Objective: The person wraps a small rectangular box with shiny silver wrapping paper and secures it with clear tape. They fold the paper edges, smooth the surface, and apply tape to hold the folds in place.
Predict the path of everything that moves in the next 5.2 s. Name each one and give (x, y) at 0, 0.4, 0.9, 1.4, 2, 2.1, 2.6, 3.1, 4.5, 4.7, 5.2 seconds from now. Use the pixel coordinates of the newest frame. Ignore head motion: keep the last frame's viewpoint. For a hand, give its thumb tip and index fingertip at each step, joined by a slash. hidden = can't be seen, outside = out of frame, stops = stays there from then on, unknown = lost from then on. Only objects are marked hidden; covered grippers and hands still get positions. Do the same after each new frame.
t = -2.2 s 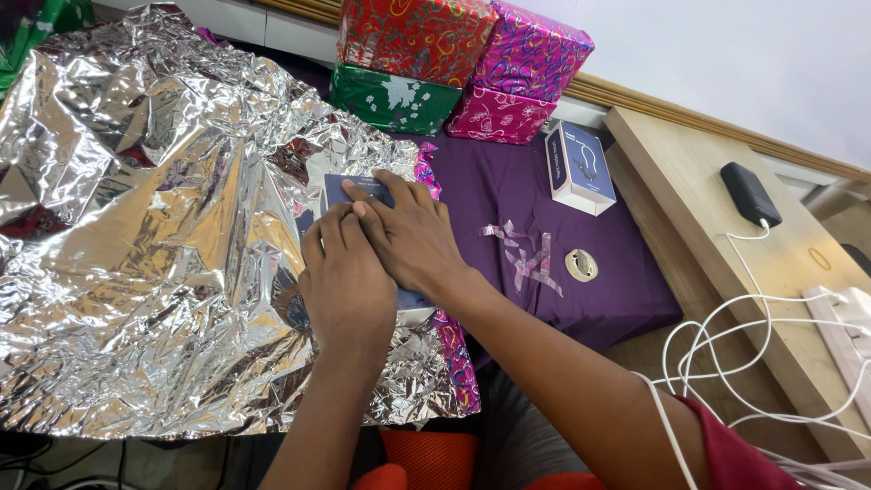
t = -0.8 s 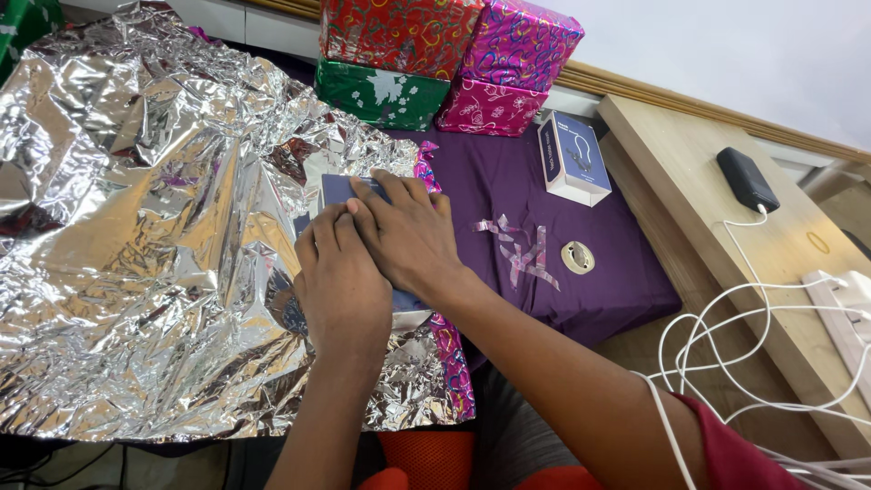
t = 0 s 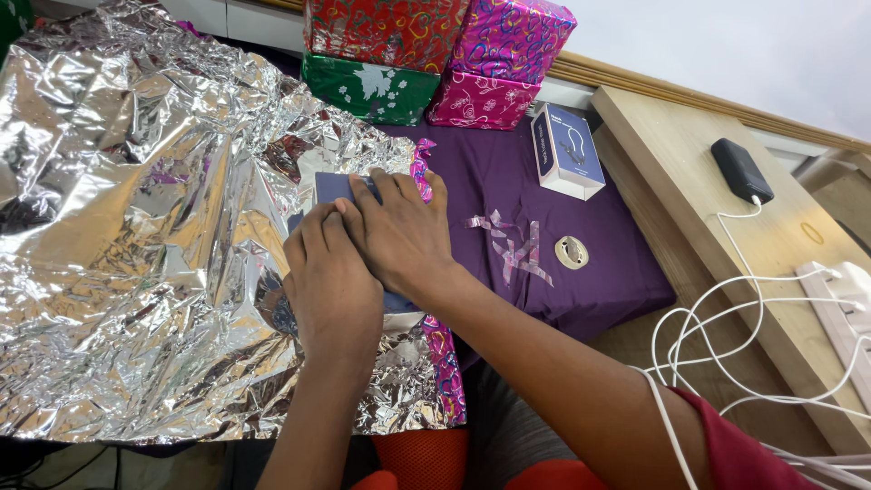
clear tape strip with pink marks: hidden hidden hidden hidden hidden hidden hidden hidden (459, 158) (474, 157) (520, 122)
left hand: (358, 236)/(340, 214) (360, 236)/(341, 218) (362, 235)/(343, 216) (361, 237)/(343, 220) (360, 239)/(342, 220) (360, 243)/(341, 220) (362, 250)/(342, 220) (357, 259)/(341, 219) (361, 277)/(345, 223) (363, 274)/(347, 220) (365, 270)/(348, 221)
right hand: (347, 206)/(358, 176) (353, 210)/(374, 169) (350, 207)/(362, 178) (350, 208)/(372, 181) (352, 213)/(361, 171) (351, 213)/(356, 163) (353, 216)/(359, 189) (360, 182)/(363, 169) (478, 148)/(478, 137) (510, 153)/(507, 141) (515, 137)/(514, 136)

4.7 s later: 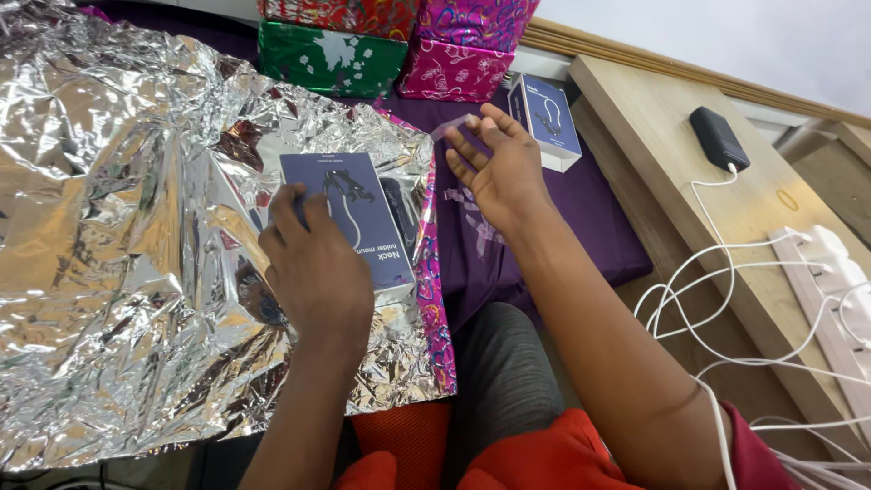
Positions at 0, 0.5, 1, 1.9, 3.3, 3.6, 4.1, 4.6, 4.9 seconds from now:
blue and white neck holder box: (346, 226) (345, 220) (340, 243) (348, 225) (348, 225) (324, 217) (245, 164) (258, 173) (254, 171)
silver wrapping paper sheet: (191, 238) (191, 238) (191, 238) (272, 259) (220, 248) (170, 254) (123, 230) (113, 210) (113, 210)
clear tape strip with pink marks: (450, 127) (498, 88) (426, 120) (523, 153) hidden hidden hidden hidden hidden
left hand: (338, 255)/(317, 198) (341, 250)/(319, 199) (433, 218)/(398, 175) (402, 154)/(389, 161) (381, 189)/(384, 181) (408, 309)/(382, 235) (295, 237)/(282, 197) (294, 239)/(270, 186) (292, 240)/(267, 186)
right hand: (489, 122)/(485, 108) (493, 104)/(493, 103) (434, 142)/(435, 140) (539, 154)/(533, 158) (409, 192)/(424, 171) (397, 184)/(407, 209) (367, 196)/(368, 185) (318, 248)/(300, 220) (311, 247)/(296, 217)

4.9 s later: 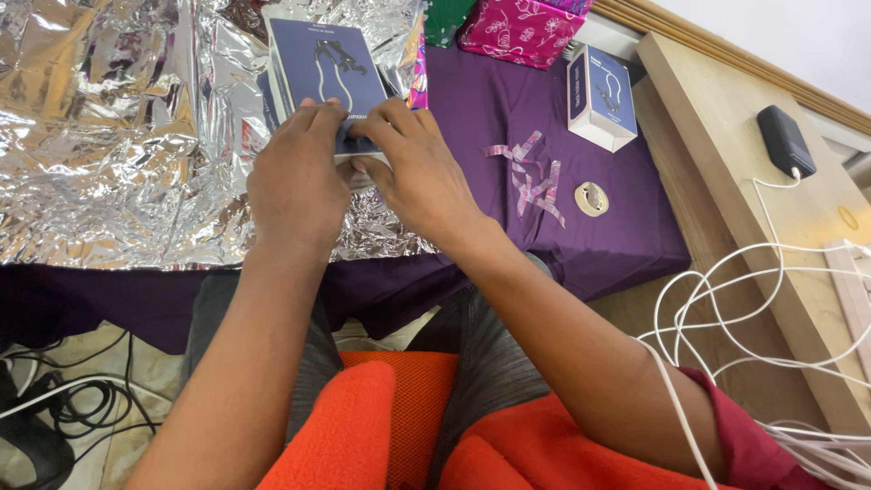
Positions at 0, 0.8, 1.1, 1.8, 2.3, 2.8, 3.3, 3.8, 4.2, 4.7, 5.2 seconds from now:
blue and white neck holder box: (328, 86) (326, 89) (329, 90) (334, 92) (335, 95) (340, 95) (341, 98) stops
left hand: (346, 163)/(336, 104) (343, 171)/(335, 120) (346, 174)/(339, 121) (348, 175)/(342, 129) (350, 177)/(343, 131) (351, 177)/(346, 133) (351, 179)/(346, 138) stops
right hand: (364, 169)/(358, 135) (361, 166)/(362, 141) (366, 162)/(363, 140) (375, 168)/(369, 149) (379, 169)/(366, 151) (378, 170)/(374, 155) (379, 169)/(371, 148) (378, 163)/(380, 153) (382, 165)/(373, 150) (376, 159)/(386, 154) (384, 155)/(384, 136)

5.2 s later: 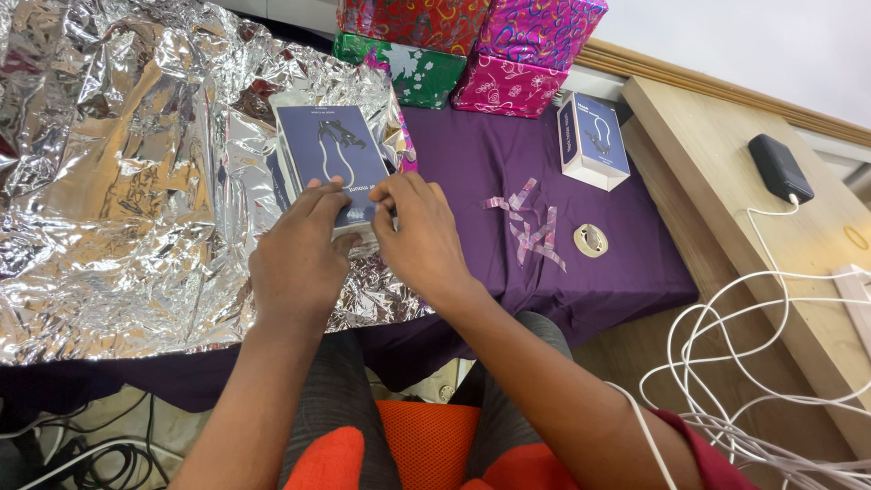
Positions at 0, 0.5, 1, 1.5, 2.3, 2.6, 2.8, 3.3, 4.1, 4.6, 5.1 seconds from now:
silver wrapping paper sheet: (199, 182) (199, 182) (199, 182) (199, 182) (199, 182) (199, 182) (199, 182) (194, 186) (204, 185) (206, 184) (212, 168)
clear tape strip with pink marks: hidden hidden hidden hidden hidden hidden hidden (426, 200) (464, 199) (470, 209) (471, 208)
left hand: (354, 242)/(346, 203) (351, 240)/(347, 202) (353, 240)/(347, 204) (346, 239)/(343, 204) (345, 240)/(341, 202) (343, 241)/(343, 201) (344, 241)/(342, 201) (346, 242)/(342, 204) (345, 240)/(341, 204) (337, 239)/(340, 203) (336, 228)/(342, 197)
right hand: (379, 212)/(376, 195) (368, 210)/(379, 208) (371, 213)/(384, 209) (377, 214)/(381, 208) (389, 196)/(391, 194) (369, 219)/(377, 208) (375, 215)/(379, 210) (440, 187)/(430, 192) (467, 196)/(465, 188) (480, 206)/(485, 196) (482, 207)/(486, 201)

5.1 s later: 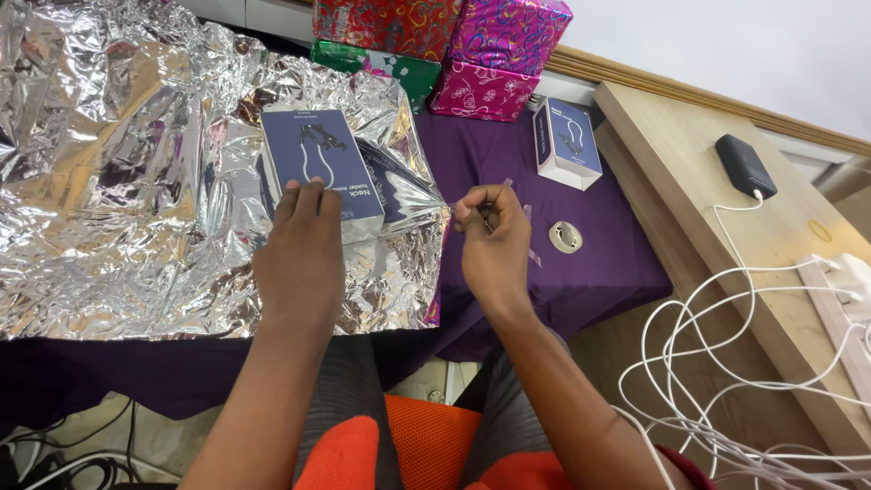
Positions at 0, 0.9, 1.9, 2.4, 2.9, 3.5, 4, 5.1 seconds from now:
blue and white neck holder box: (320, 169) (347, 175) (347, 175) (347, 175) (347, 175) (318, 175) (353, 131) (369, 177)
silver wrapping paper sheet: (197, 177) (219, 206) (278, 272) (283, 269) (221, 220) (221, 220) (184, 210) (310, 235)
clear tape strip with pink marks: (452, 208) hidden (574, 214) (536, 230) (540, 238) (545, 248) stops
left hand: (320, 232)/(325, 201) (446, 202)/(402, 181) (445, 201)/(422, 187) (481, 208)/(470, 198) (386, 212)/(390, 192) (315, 225)/(299, 225) (314, 233)/(311, 232) (297, 155)/(305, 161)
right hand: (462, 207)/(466, 202) (453, 199)/(459, 175) (578, 213)/(568, 219) (536, 246)/(538, 232) (516, 168)/(521, 148) (327, 239)/(390, 151) (419, 142)/(387, 162) (455, 213)/(457, 150)

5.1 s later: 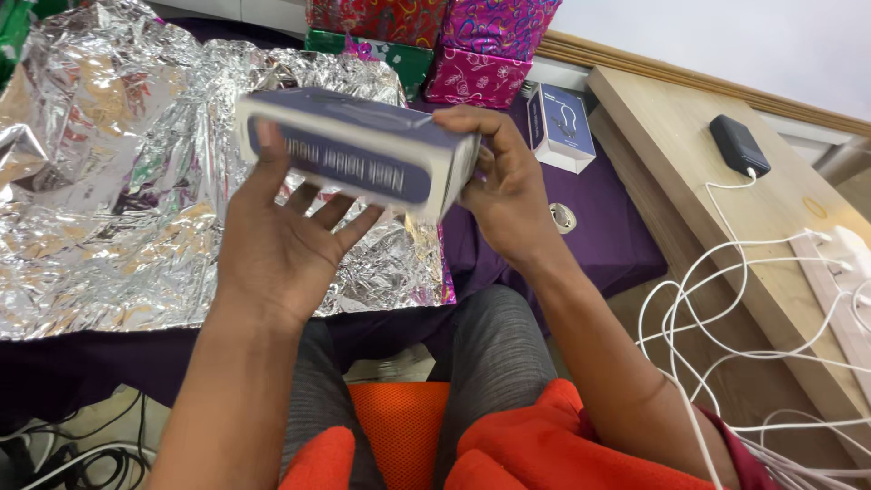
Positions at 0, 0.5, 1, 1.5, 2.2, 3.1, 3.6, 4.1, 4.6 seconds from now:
blue and white neck holder box: (357, 150) (459, 129) (602, 147) (629, 129) (599, 142) (593, 146) stops
blue and white neck holder box: (561, 127) (561, 127) (561, 127) (561, 127) (551, 93) (554, 76) (536, 91) (383, 103) (284, 148)
left hand: (283, 129)/(294, 138) (465, 129)/(410, 117) (582, 160)/(538, 159) (575, 138)/(547, 121) (566, 105)/(538, 124) (530, 75)/(523, 95) (510, 125)/(495, 128) (296, 182)/(293, 177) (100, 175)/(130, 175)
right hand: (447, 186)/(445, 120) (553, 164)/(526, 147) (668, 182)/(635, 177) (669, 164)/(642, 156) (642, 167)/(605, 160) (628, 152)/(612, 158) (592, 131)/(554, 134) (493, 115)/(444, 132) (357, 176)/(368, 145)

